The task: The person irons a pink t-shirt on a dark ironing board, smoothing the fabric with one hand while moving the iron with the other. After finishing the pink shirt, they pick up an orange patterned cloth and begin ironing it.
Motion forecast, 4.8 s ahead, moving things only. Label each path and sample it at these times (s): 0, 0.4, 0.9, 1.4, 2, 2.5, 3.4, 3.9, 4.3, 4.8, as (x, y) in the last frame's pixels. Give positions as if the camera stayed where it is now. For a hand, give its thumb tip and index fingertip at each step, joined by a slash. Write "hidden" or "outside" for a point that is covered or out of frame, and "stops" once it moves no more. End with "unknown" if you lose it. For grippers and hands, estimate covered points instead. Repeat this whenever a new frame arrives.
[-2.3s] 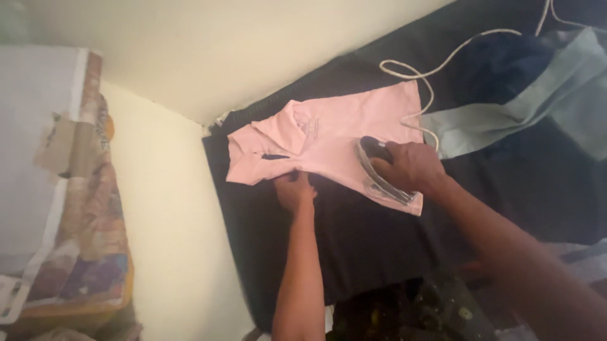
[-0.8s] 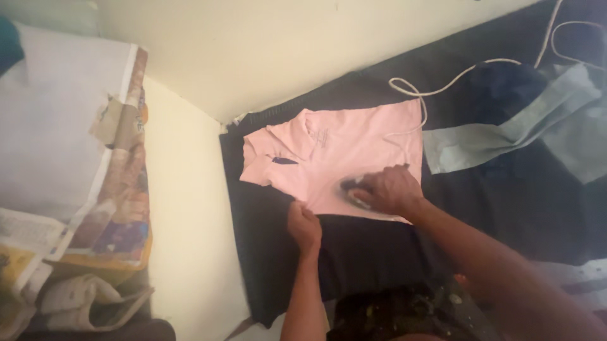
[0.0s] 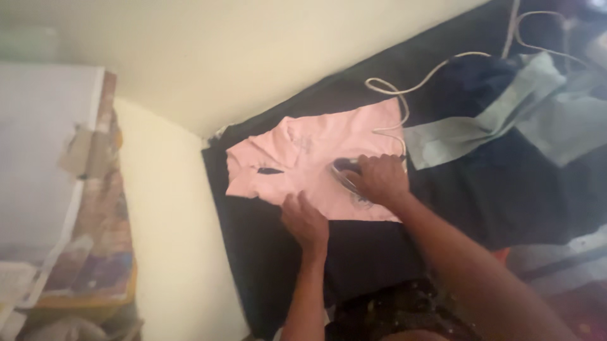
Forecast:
pink collared t-shirt: (318, 163) (325, 159) (325, 159) (325, 159) (328, 152) (326, 158) (332, 153) stops
corded clothes iron: (358, 180) (365, 180) (362, 157) (361, 152) (358, 139) (359, 150) (378, 149) (393, 159) (376, 144) (380, 151)
left hand: (308, 204)/(301, 191) (341, 209)/(318, 183) (347, 211)/(310, 181) (305, 178)/(281, 166) (322, 175)/(308, 152) (318, 158)/(303, 131) (315, 159)/(302, 136) (315, 160)/(302, 136) (313, 159)/(300, 136) (355, 164)/(350, 156)
right hand: (344, 174)/(365, 169) (361, 180)/(364, 167) (357, 151)/(367, 149) (352, 147)/(364, 142) (350, 135)/(360, 131) (351, 148)/(362, 143) (370, 144)/(384, 137) (385, 155)/(400, 151) (368, 140)/(379, 136) (369, 150)/(378, 145)

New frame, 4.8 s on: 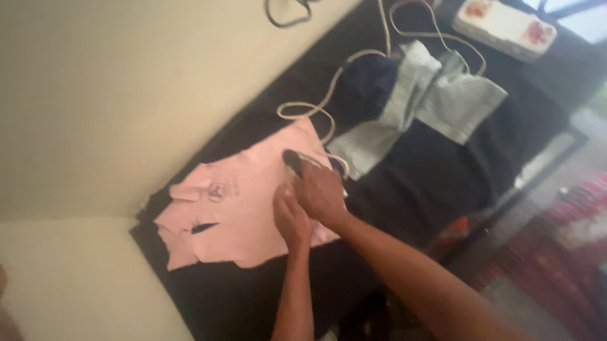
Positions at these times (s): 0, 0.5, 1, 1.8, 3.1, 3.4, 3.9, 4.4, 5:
corded clothes iron: (306, 175) (315, 180) (314, 177) (278, 165) (279, 178) (311, 181) (303, 167) (305, 153) (332, 177)
left hand: (291, 193)/(285, 185) (320, 171)/(298, 173) (304, 171)/(296, 173) (289, 208)/(255, 202) (277, 214)/(244, 203) (275, 215)/(243, 204) (300, 215)/(276, 201) (303, 212)/(272, 199) (302, 213)/(270, 200)
right hand: (294, 179)/(304, 170) (316, 211)/(317, 179) (311, 208)/(311, 176) (274, 170)/(275, 142) (283, 186)/(277, 163) (313, 190)/(311, 165) (305, 180)/(305, 154) (302, 159)/(306, 131) (322, 184)/(333, 168)

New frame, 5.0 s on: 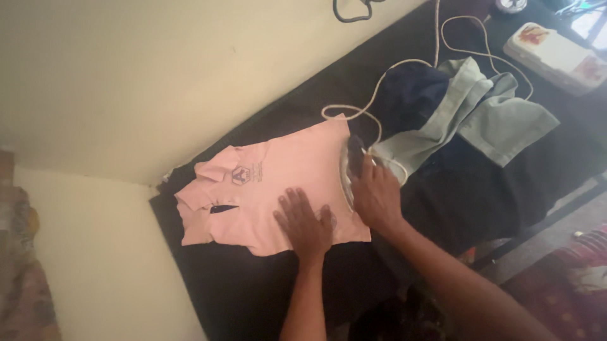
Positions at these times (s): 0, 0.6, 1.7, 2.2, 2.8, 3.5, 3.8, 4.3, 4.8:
corded clothes iron: (362, 173) (349, 126) (344, 158) (348, 196) (350, 192) (344, 186) (344, 170) (341, 190) (343, 159)
left hand: (326, 207)/(295, 190) (325, 206)/(296, 189) (323, 204)/(295, 189) (319, 208)/(297, 191) (314, 205)/(283, 197) (328, 228)/(293, 204) (330, 233)/(295, 210) (323, 240)/(289, 214) (329, 215)/(299, 193)
right hand: (351, 180)/(363, 165) (338, 127)/(356, 102) (339, 163)/(350, 135) (349, 202)/(338, 175) (341, 197)/(346, 180) (341, 192)/(342, 174) (337, 174)/(344, 157) (339, 199)/(343, 185) (342, 163)/(345, 151)

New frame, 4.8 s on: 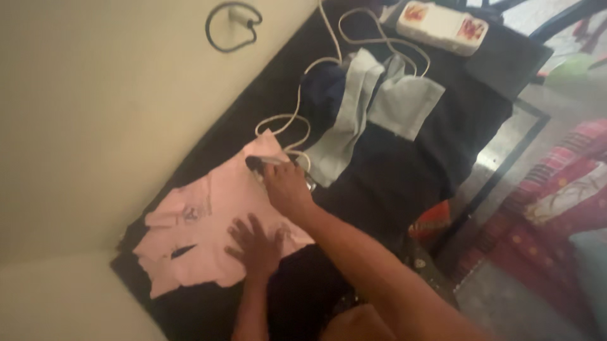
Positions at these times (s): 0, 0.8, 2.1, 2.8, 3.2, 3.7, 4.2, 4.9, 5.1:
corded clothes iron: (273, 177) (278, 181) (254, 186) (269, 193) (269, 178) (270, 173) (256, 197) (212, 208) (212, 192)
left hand: (281, 233)/(248, 218) (271, 242)/(245, 225) (261, 229)/(237, 215) (259, 230)/(234, 216) (256, 230)/(232, 216) (257, 231)/(231, 218) (249, 232)/(233, 221) (252, 237)/(250, 239) (252, 237)/(251, 237)
right hand: (272, 181)/(273, 170) (278, 187)/(281, 177) (255, 195)/(258, 186) (266, 199)/(274, 189) (271, 187)/(274, 176) (266, 177)/(273, 167) (256, 202)/(259, 184) (220, 207)/(217, 199) (208, 192)/(208, 178)

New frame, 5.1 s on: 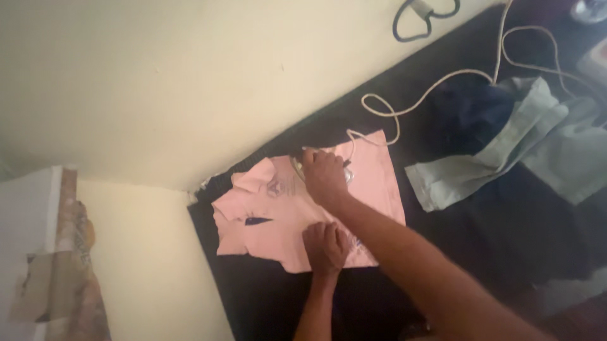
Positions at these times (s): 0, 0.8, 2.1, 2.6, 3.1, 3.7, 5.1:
pink collared t-shirt: (308, 204) (308, 204) (337, 186) (350, 191) (351, 199) (326, 213) (335, 224)
corded clothes iron: (318, 170) (397, 172) (380, 195) (411, 196) (420, 195) stops
left hand: (337, 226)/(335, 226) (303, 221)/(276, 221) (313, 180)/(303, 169) (332, 181)/(331, 163) (328, 177)/(337, 166) (308, 157)/(307, 133) (289, 267)/(294, 264)
right hand: (308, 167)/(311, 152) (390, 166)/(400, 162) (368, 195)/(366, 177) (399, 188)/(419, 178) (352, 199)/(345, 184) (354, 196)/(362, 183) (404, 188)/(423, 169)

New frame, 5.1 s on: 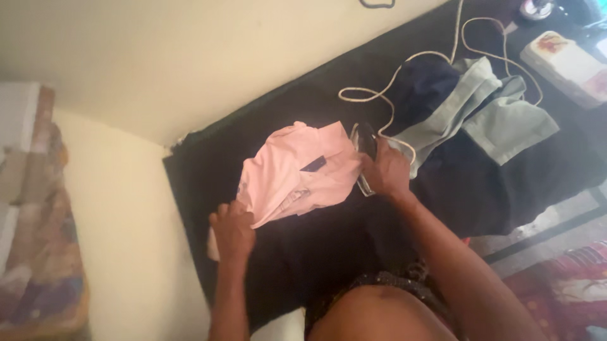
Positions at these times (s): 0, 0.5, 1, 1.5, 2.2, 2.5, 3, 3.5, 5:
pink collared t-shirt: (292, 175) (281, 194) (281, 194) (281, 194) (273, 186) (275, 189) (281, 189) (282, 186) (289, 188)
corded clothes iron: (373, 159) (375, 164) (336, 170) (354, 163) (349, 163) (346, 185) (347, 185) (350, 180) (342, 171)
left hand: (248, 220)/(252, 218) (337, 218)/(340, 194) (324, 221)/(324, 200) (325, 221)/(323, 203) (318, 205)/(311, 184) (316, 199)/(311, 186) (312, 193)/(307, 186) (288, 160)/(300, 135) (279, 149)/(280, 156)
right hand: (359, 154)/(378, 139) (364, 160)/(380, 141) (328, 167)/(340, 150) (345, 154)/(358, 143) (340, 154)/(355, 143) (344, 180)/(347, 163) (344, 180)/(353, 167) (344, 176)/(354, 164) (336, 162)/(347, 157)

